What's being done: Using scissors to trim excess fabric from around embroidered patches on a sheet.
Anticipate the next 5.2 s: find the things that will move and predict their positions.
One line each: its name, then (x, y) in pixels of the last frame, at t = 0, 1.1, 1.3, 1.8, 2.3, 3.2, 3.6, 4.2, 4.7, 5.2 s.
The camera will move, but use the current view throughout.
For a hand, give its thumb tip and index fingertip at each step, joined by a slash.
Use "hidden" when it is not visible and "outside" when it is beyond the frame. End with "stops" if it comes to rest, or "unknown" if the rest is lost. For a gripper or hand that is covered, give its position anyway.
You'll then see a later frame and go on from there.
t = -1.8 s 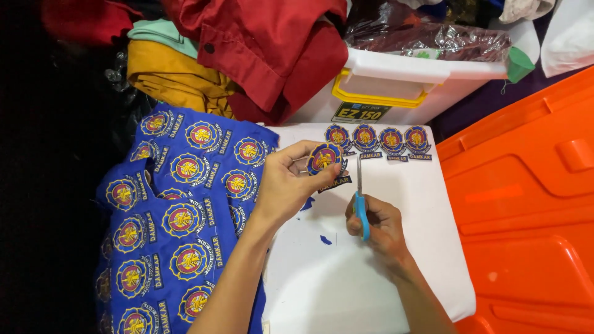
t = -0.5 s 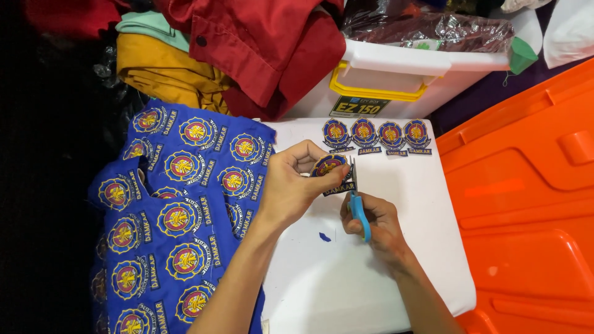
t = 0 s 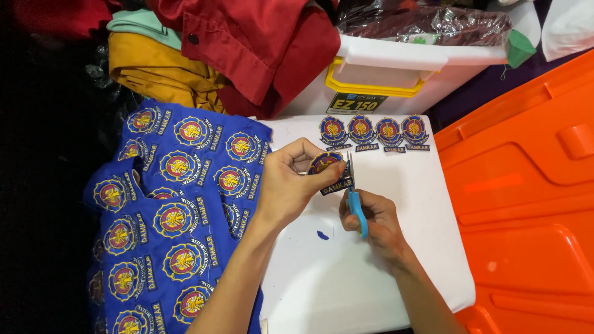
blue-handled scissors: (354, 197) (351, 195) (350, 193) (355, 190) (360, 188) (348, 227) stops
embroidered DAMKAR patch: (329, 172) (327, 170) (325, 169) (323, 167) (311, 148) (338, 180) (337, 178) (338, 187) (342, 193) (347, 191)
left hand: (344, 169)/(333, 163) (342, 169)/(329, 161) (340, 169)/(328, 163) (339, 162)/(326, 159) (326, 148)/(321, 134) (342, 187)/(339, 169) (339, 185)/(336, 165) (338, 183)/(334, 172) stops
right hand: (345, 217)/(348, 221) (339, 214)/(353, 223) (338, 211)/(351, 224) (342, 205)/(351, 222) (370, 207)/(383, 209) (357, 171)/(359, 170) (372, 201)/(367, 214) (351, 187)/(348, 196) (352, 194)/(351, 192) (351, 185)/(351, 182)

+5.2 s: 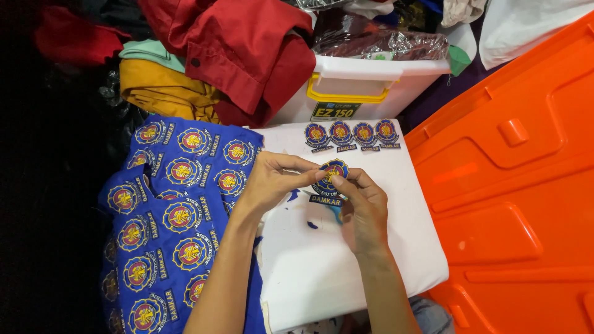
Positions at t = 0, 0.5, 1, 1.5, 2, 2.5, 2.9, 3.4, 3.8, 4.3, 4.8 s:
blue-handled scissors: (336, 211) (336, 211) (335, 204) (343, 206) (333, 131) (315, 146) (315, 146) (312, 147) (305, 149) stops
embroidered DAMKAR patch: (330, 181) (326, 180) (317, 155) (309, 145) (294, 136) (289, 133) (287, 133) stops
left hand: (322, 176)/(321, 167) (320, 182)/(318, 173) (311, 154)/(301, 139) (307, 149)/(302, 132) (293, 141)/(282, 119) (288, 137)/(282, 118) (285, 138)/(278, 118) (284, 138)/(278, 119) (282, 137)/(273, 117) stops
right hand: (334, 176)/(334, 174) (329, 174)/(329, 175) (345, 215)/(345, 207) (356, 216)/(357, 210) (339, 145)/(351, 136) (316, 162)/(336, 155) (318, 163)/(337, 155) (316, 164)/(335, 159) (306, 167)/(328, 162) (303, 168)/(323, 163) (302, 170)/(318, 164)

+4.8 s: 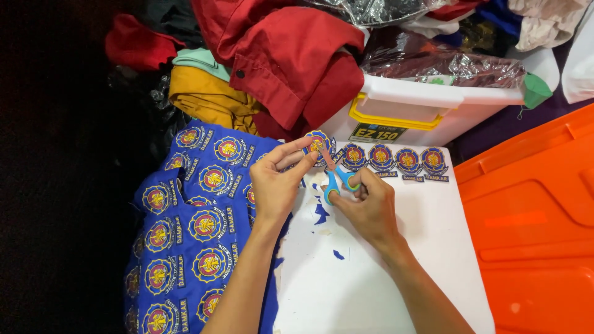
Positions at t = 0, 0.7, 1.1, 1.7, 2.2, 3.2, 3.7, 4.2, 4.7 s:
blue-handled scissors: (335, 173) (339, 170) (378, 151) (357, 163) (364, 159) (348, 183) (348, 181) (387, 153) (394, 150)
embroidered DAMKAR patch: (320, 149) (321, 149) (342, 165) (345, 172) (345, 174) (333, 153) (332, 152) (344, 163) (363, 169)
left hand: (319, 156)/(310, 137) (319, 154)/(309, 134) (337, 169)/(330, 148) (343, 171)/(345, 167) (338, 173)/(338, 170) (323, 154)/(324, 151) (320, 153)/(321, 150) (333, 166)/(334, 164) (336, 218)/(330, 199)
right hand: (333, 192)/(351, 189) (342, 185)/(355, 188) (359, 165)/(372, 176) (356, 183)/(368, 182) (367, 177)/(378, 177) (349, 193)/(358, 218) (353, 188)/(359, 215) (370, 168)/(387, 182) (382, 168)/(399, 175)

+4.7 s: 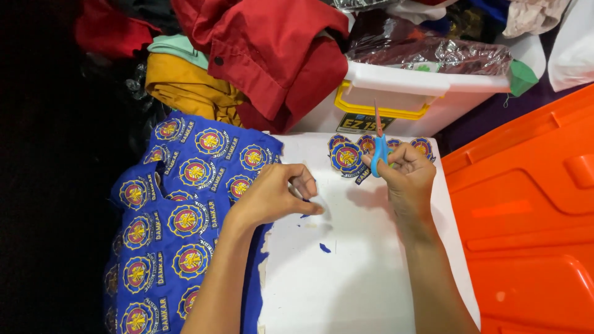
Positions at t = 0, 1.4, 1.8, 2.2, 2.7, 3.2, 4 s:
blue-handled scissors: (380, 141) (331, 169) (330, 168) (330, 168) (331, 168) (330, 168) (320, 169)
embroidered DAMKAR patch: (349, 161) (304, 132) (302, 132) (300, 132) (306, 134) (305, 134) (299, 129)
left hand: (320, 211)/(315, 192) (302, 147)/(297, 129) (300, 150)/(293, 139) (303, 149)/(292, 135) (303, 151)/(298, 136) (302, 151)/(297, 137) (304, 146)/(296, 134)
right hand: (368, 159)/(385, 167) (328, 187)/(356, 186) (327, 187)/(356, 186) (327, 185)/(354, 186) (328, 187)/(358, 188) (329, 188)/(357, 188) (316, 189)/(341, 193)

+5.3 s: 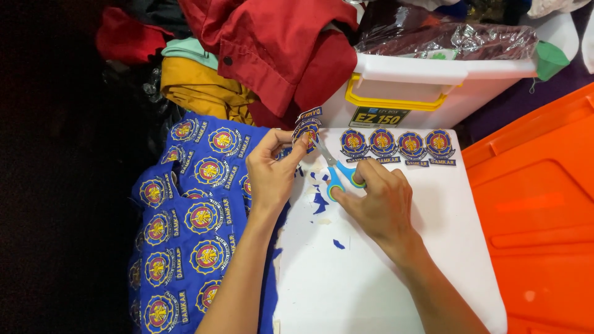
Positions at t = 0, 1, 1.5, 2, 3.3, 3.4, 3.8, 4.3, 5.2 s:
embroidered DAMKAR patch: (307, 131) (302, 128) (306, 131) (302, 128) (303, 129) (303, 130) (309, 130) (304, 132) (295, 133)
left hand: (306, 137)/(302, 139) (302, 135)/(299, 140) (307, 137)/(304, 143) (302, 134)/(299, 138) (303, 136)/(298, 138) (303, 136)/(298, 137) (306, 140)/(303, 137) (302, 137)/(298, 139) (307, 139)/(297, 124)
right hand: (334, 187)/(360, 189) (323, 190)/(347, 195) (326, 185)/(347, 190) (328, 186)/(351, 188) (327, 187)/(352, 190) (329, 187)/(354, 191) (335, 189)/(360, 190) (335, 190)/(363, 190) (335, 184)/(357, 183)

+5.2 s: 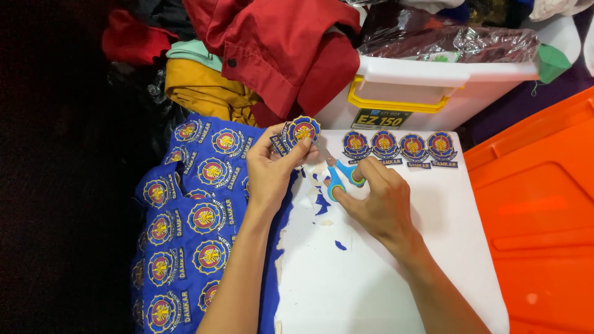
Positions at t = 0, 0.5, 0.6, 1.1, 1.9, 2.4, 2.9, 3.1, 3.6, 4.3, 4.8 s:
blue-handled scissors: (334, 165) (336, 164) (336, 164) (336, 164) (335, 165) (336, 164) (336, 164) (335, 164) (335, 164) (346, 159) (374, 144)
embroidered DAMKAR patch: (298, 135) (312, 139) (313, 140) (315, 141) (317, 139) (317, 139) (317, 139) (318, 139) (320, 138) (321, 140) (345, 161)
left hand: (309, 140)/(299, 125) (308, 141)/(308, 132) (310, 143)/(309, 133) (309, 144)/(309, 137) (313, 142)/(315, 133) (313, 141)/(314, 132) (313, 142)/(314, 133) (314, 142)/(316, 134) (315, 142)/(317, 136) (313, 142)/(316, 136) (340, 159)/(331, 136)
right hand: (337, 186)/(358, 184) (337, 185)/(360, 186) (337, 185)/(362, 187) (337, 186)/(361, 188) (335, 187)/(359, 188) (336, 185)/(360, 187) (337, 186)/(361, 187) (335, 186)/(358, 188) (333, 183)/(357, 187) (345, 177)/(367, 181) (363, 163)/(385, 168)

